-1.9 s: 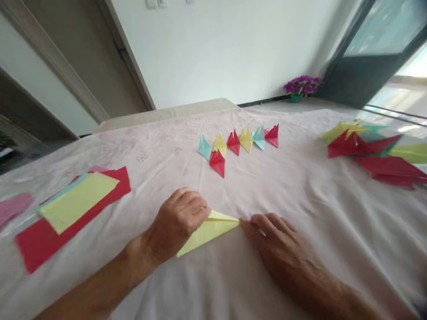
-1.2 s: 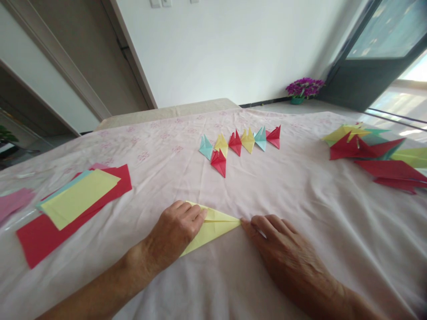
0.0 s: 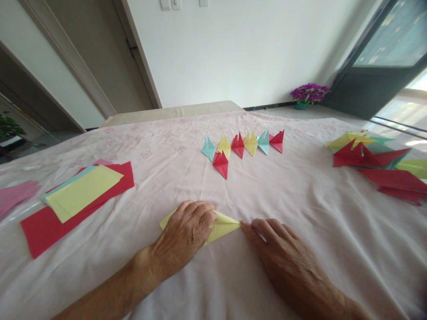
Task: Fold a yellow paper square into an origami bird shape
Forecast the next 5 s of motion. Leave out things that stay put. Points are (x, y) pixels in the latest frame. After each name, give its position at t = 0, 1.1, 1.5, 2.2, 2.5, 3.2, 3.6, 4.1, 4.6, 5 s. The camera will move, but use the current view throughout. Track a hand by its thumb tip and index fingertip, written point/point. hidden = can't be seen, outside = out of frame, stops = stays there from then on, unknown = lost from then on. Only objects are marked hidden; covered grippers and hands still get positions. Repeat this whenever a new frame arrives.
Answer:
yellow origami paper square: (202, 227) (203, 230) (203, 231) (200, 225) (200, 225) (193, 224) (191, 225) (195, 231) stops
left hand: (210, 225)/(218, 219) (206, 225)/(215, 215) (202, 220)/(211, 213) (220, 263)/(218, 215) (220, 273)/(221, 217) (236, 268)/(232, 220) (235, 266)/(230, 220) (182, 207)/(189, 195) (186, 215)/(192, 199) (184, 211)/(191, 202)
right hand: (262, 243)/(244, 230) (259, 245)/(243, 229) (261, 245)/(244, 229) (261, 244)/(244, 229) (261, 243)/(244, 229) (259, 246)/(245, 233) (248, 238)/(225, 223) (238, 241)/(223, 228) (241, 241)/(223, 227) (237, 245)/(217, 228)

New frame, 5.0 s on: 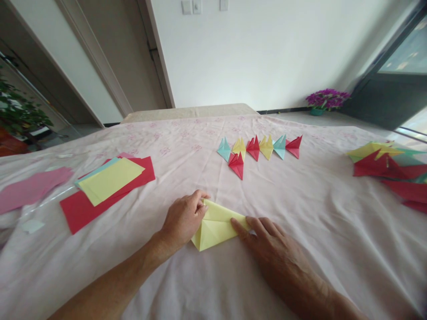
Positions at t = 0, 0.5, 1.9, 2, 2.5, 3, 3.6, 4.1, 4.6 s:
yellow origami paper square: (213, 225) (213, 225) (215, 224) (217, 225) (215, 224) (209, 220) (210, 226) (203, 245) (202, 221)
left hand: (203, 206)/(209, 199) (204, 208)/(209, 202) (232, 253)/(225, 212) (232, 252)/(223, 211) (207, 237)/(203, 204) (244, 276)/(237, 236) (195, 256)/(197, 226) (179, 260)/(203, 240) (225, 300)/(230, 296)
right hand: (254, 242)/(235, 225) (253, 241)/(234, 224) (259, 236)/(245, 219) (263, 238)/(249, 219) (272, 241)/(254, 221) (270, 241)/(254, 221) (275, 244)/(256, 228) (256, 250)/(236, 246) (237, 212)/(215, 190)

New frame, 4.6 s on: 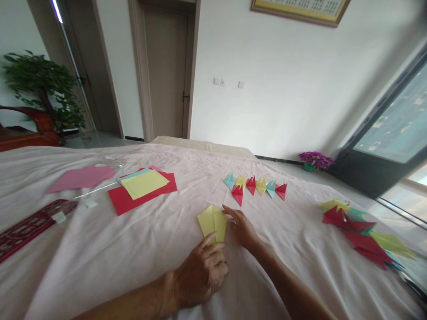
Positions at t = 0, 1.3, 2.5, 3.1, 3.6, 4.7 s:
yellow origami paper square: (213, 225) (223, 242) (224, 236) (229, 239) (231, 240) (226, 246)
left hand: (226, 274)/(228, 274) (207, 242)/(209, 256) (214, 249)/(221, 245) (210, 238)/(219, 239) (211, 235)/(221, 239) (213, 221)/(220, 213)
right hand: (236, 226)/(223, 207) (229, 225)/(225, 210) (241, 223)/(239, 228) (240, 225)/(239, 217) (243, 224)/(240, 223) (246, 242)/(226, 225)

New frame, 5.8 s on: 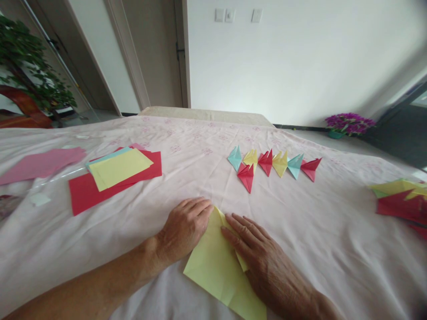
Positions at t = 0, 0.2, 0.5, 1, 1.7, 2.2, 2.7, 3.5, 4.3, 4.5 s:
left hand: (208, 216)/(216, 209) (209, 216)/(216, 208) (208, 215)/(216, 208) (208, 216)/(219, 205) (209, 219)/(220, 209) (208, 218)/(219, 210) (208, 218)/(219, 209) (210, 217)/(219, 209) (211, 226)/(226, 218) (205, 219)/(221, 213)
right hand: (249, 257)/(220, 230) (249, 258)/(219, 229) (246, 257)/(218, 230) (245, 257)/(218, 232) (248, 255)/(227, 241) (247, 261)/(230, 248) (242, 266)/(228, 250) (240, 281)/(236, 273) (242, 272)/(239, 278) (242, 271)/(236, 274)

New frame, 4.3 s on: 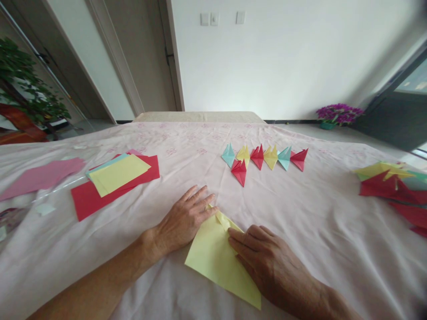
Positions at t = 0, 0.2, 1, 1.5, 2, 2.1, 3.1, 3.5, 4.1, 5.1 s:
yellow origami paper square: (220, 255) (219, 255) (220, 254) (228, 257) (230, 260) (229, 258) (200, 248) (211, 244) (217, 245) (214, 242)
left hand: (208, 219)/(221, 210) (202, 213)/(217, 206) (214, 221)/(226, 212) (227, 252)/(234, 219) (223, 252)/(229, 218) (221, 248)/(226, 213) (197, 221)/(207, 210) (229, 216)/(231, 212) (225, 222)/(229, 224) (227, 240)/(233, 241)
right hand: (237, 255)/(235, 262) (237, 254)/(232, 258) (237, 253)/(231, 256) (243, 239)/(231, 227) (260, 261)/(243, 242) (276, 272)/(252, 251) (217, 285)/(206, 281) (232, 261)/(218, 257) (261, 268)/(249, 257) (274, 270)/(253, 254)

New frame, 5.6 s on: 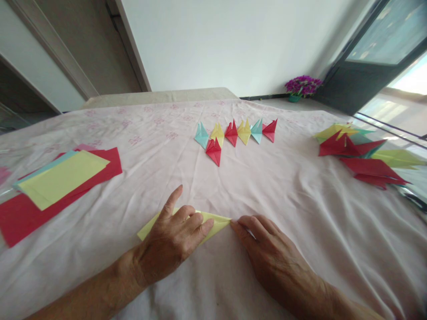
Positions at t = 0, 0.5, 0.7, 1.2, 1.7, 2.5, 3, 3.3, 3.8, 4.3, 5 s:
yellow origami paper square: (189, 228) (188, 229) (188, 230) (188, 233) (189, 232) (188, 230) (181, 225) (180, 225) (187, 228) (189, 231) (180, 231)
left hand: (202, 226)/(212, 222) (203, 227)/(212, 223) (203, 225)/(212, 223) (187, 219)/(199, 214) (178, 221)/(192, 210) (197, 220)/(186, 219) (208, 237)/(219, 219) (218, 262)/(217, 219) (199, 266)/(196, 214) (194, 255)/(191, 215) (173, 261)/(165, 222)
right hand: (247, 240)/(230, 231) (249, 237)/(233, 234) (248, 235)/(229, 219) (241, 238)/(228, 223) (243, 238)/(229, 224) (245, 238)/(228, 225) (246, 236)/(230, 227) (248, 236)/(230, 228) (248, 237)/(230, 224) (212, 241)/(204, 216) (219, 246)/(216, 215)

